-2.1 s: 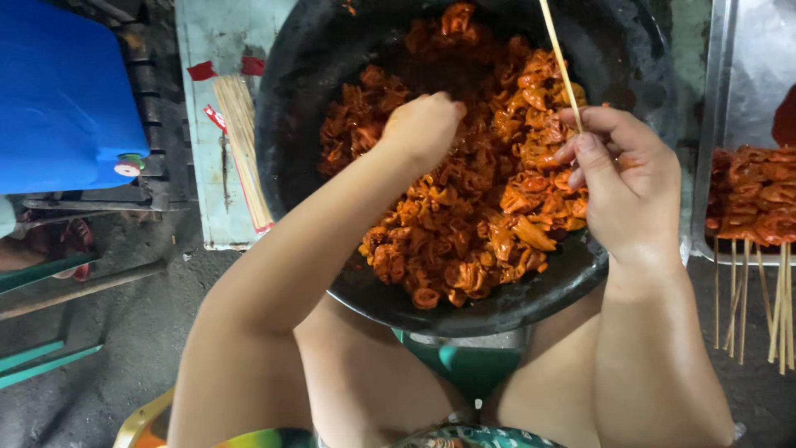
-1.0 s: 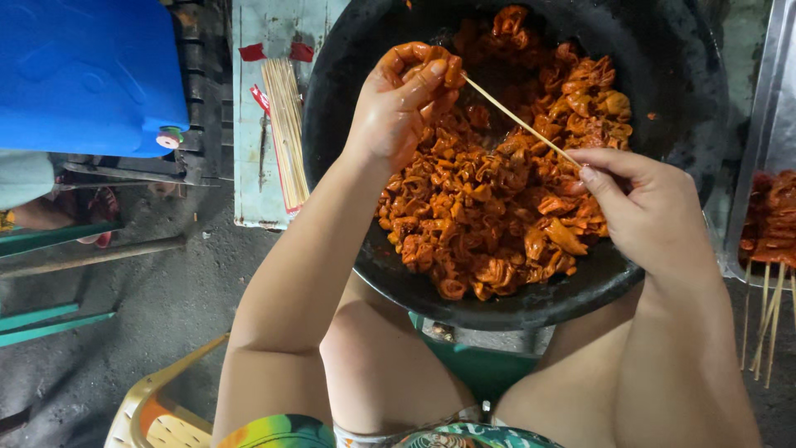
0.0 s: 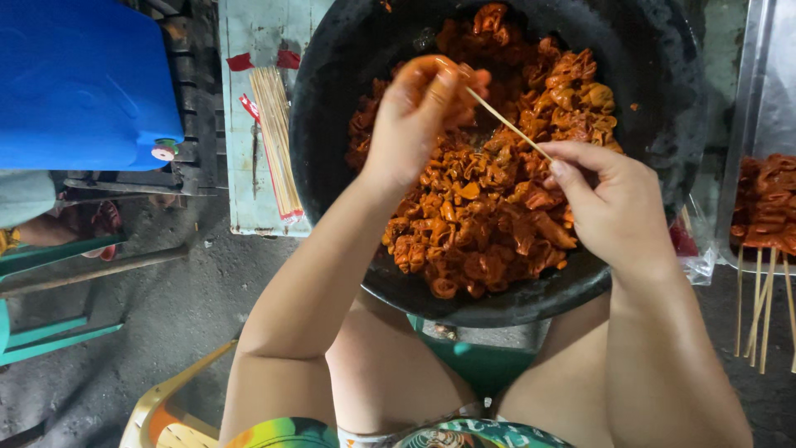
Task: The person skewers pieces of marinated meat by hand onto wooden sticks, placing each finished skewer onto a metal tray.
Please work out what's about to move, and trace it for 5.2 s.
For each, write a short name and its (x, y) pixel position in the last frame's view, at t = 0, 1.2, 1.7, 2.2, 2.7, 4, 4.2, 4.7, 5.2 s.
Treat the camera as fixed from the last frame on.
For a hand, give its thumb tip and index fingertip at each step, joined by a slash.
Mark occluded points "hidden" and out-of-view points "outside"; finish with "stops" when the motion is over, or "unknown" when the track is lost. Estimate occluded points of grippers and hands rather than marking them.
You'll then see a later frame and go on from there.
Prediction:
wooden skewer: (510, 126) (512, 119) (503, 128) (500, 128) (498, 118) (547, 80) (545, 80) (545, 82) (508, 105)
marinated meat piece: (465, 85) (534, 131) (518, 137) (510, 135) (512, 131) (570, 113) (569, 114) (572, 113) (539, 127)
marinated meat piece: hidden (433, 84) (433, 80) (439, 78) (494, 111) (549, 78) (548, 82) (551, 84) (514, 108)
marinated meat piece: hidden hidden hidden hidden hidden hidden hidden (466, 82) (429, 44)
left hand: (451, 78)/(460, 74) (414, 75)/(421, 62) (427, 77)/(429, 62) (422, 67)/(423, 59) (485, 107)/(489, 98) (449, 113)/(455, 107) (435, 116)/(441, 106) (472, 77)/(470, 70) (416, 36)/(415, 28)
right hand: (556, 165)/(545, 147) (574, 164)/(565, 146) (561, 167)/(551, 150) (550, 167)/(542, 150) (547, 168)/(539, 151) (594, 145)/(591, 128) (594, 146)/(590, 128) (596, 149)/(592, 130) (575, 158)/(569, 140)

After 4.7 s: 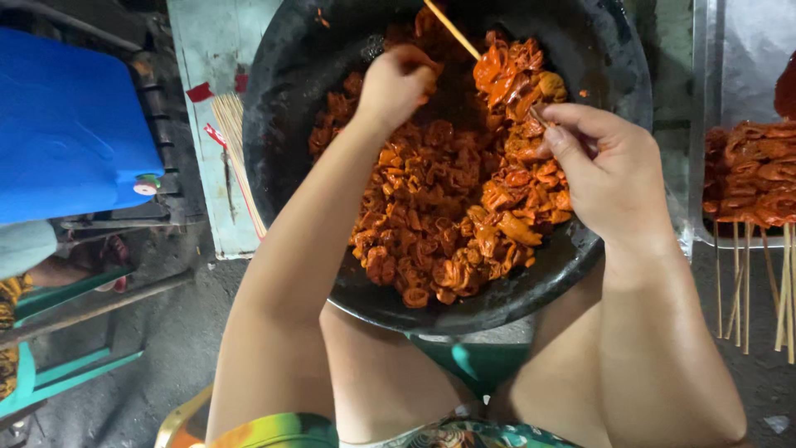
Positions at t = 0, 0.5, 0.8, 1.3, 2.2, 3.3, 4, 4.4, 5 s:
wooden skewer: (491, 71) (457, 99) (457, 103) (449, 104) (451, 96) (483, 95) (458, 153) (445, 153) (446, 149)
marinated meat piece: (522, 100) (491, 118) (491, 122) (482, 124) (482, 121) (514, 117) (493, 164) (479, 164) (481, 160)
marinated meat piece: (498, 72) (464, 102) (465, 105) (454, 104) (466, 106) (493, 102) (462, 153) (450, 154) (451, 149)
marinated meat piece: (427, 77) (369, 48) (382, 59) (391, 62) (440, 89) (466, 84) (434, 143) (423, 143) (425, 138)
marinated meat piece: hidden hidden hidden hidden hidden (400, 100) (364, 129) (379, 134) (370, 130)
left hand: (432, 72)/(429, 64) (353, 42)/(354, 34) (368, 48)/(362, 44) (383, 57)/(378, 51) (458, 100)/(448, 69) (400, 110)/(393, 90) (354, 130)/(347, 109) (380, 138)/(370, 117) (350, 129)/(351, 107)
right hand: (551, 134)/(545, 114) (530, 145)/(523, 127) (529, 145)/(522, 127) (516, 147)/(511, 127) (513, 148)/(508, 129) (551, 146)/(542, 128) (529, 177)/(514, 161) (515, 177)/(504, 159) (515, 176)/(503, 160)

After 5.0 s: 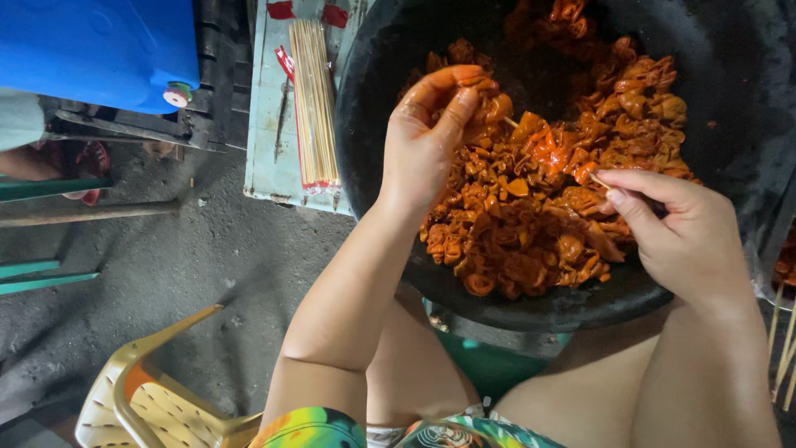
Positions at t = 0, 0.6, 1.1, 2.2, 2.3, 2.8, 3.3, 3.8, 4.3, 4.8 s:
wooden skewer: (547, 147) (532, 142) (532, 137) (528, 139) (528, 139) (533, 141) (539, 124) (565, 101) (581, 166) outside
marinated meat piece: (581, 168) (559, 171) (562, 169) (560, 169) (559, 170) (560, 169) (562, 147) (581, 131) (589, 199) outside
marinated meat piece: (552, 148) (542, 152) (542, 145) (541, 150) (541, 150) (542, 149) (545, 127) (566, 100) (574, 159) outside
marinated meat piece: (529, 129) (519, 129) (522, 122) (516, 127) (516, 127) (524, 124) (525, 105) (550, 68) (553, 112) outside
marinated meat piece: (488, 103) (489, 100) (493, 93) (486, 102) (485, 102) (496, 96) (500, 74) (536, 34) (540, 64) outside
left hand: (470, 96)/(475, 74) (473, 100)/(475, 82) (464, 100)/(468, 86) (458, 100)/(461, 83) (463, 103)/(466, 82) (495, 114)/(487, 74) (490, 112)/(472, 59) (482, 210)/(476, 170) (477, 238)/(469, 215) (462, 234)/(455, 226)
right hand: (614, 192)/(604, 174) (584, 198)/(577, 178) (588, 197)/(581, 175) (590, 195)/(583, 174) (590, 195)/(583, 174) (586, 196)/(578, 177) (592, 182)/(582, 178) (602, 175)/(589, 176) (611, 248)/(613, 242) outside

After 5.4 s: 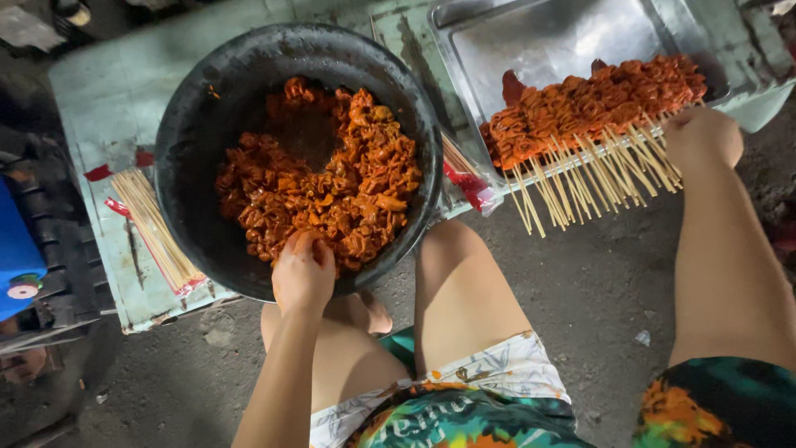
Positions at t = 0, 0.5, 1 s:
right hand: (670, 123)/(674, 122) (473, 98)/(476, 85) (410, 77)/(412, 80)

